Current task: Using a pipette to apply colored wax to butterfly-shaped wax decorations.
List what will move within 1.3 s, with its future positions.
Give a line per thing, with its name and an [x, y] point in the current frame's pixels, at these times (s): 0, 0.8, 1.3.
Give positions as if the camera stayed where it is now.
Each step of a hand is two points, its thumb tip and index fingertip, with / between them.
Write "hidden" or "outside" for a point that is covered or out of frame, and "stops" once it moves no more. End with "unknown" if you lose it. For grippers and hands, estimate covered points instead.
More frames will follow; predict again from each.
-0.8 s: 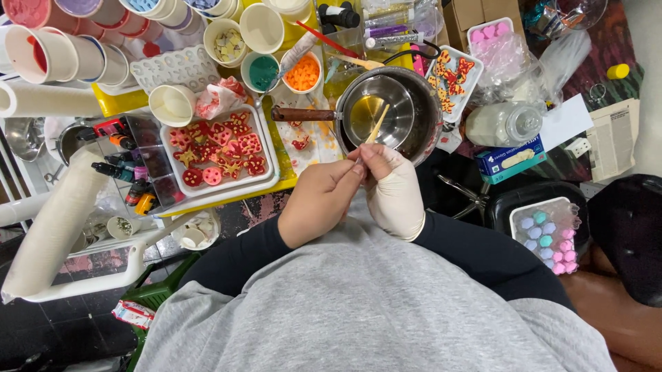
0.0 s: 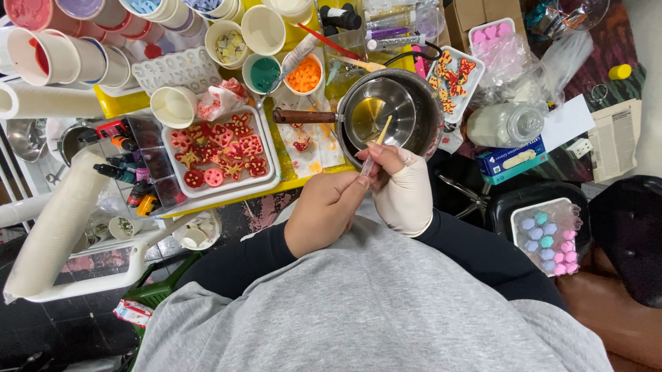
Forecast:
plastic pipette with yellow wax: [378, 145] [374, 155] [362, 148]
left hand: [365, 180]/[365, 204] [363, 187]/[358, 211] [349, 180]/[340, 211]
right hand: [377, 148]/[370, 156] [378, 146]/[371, 151] [405, 143]/[407, 133]

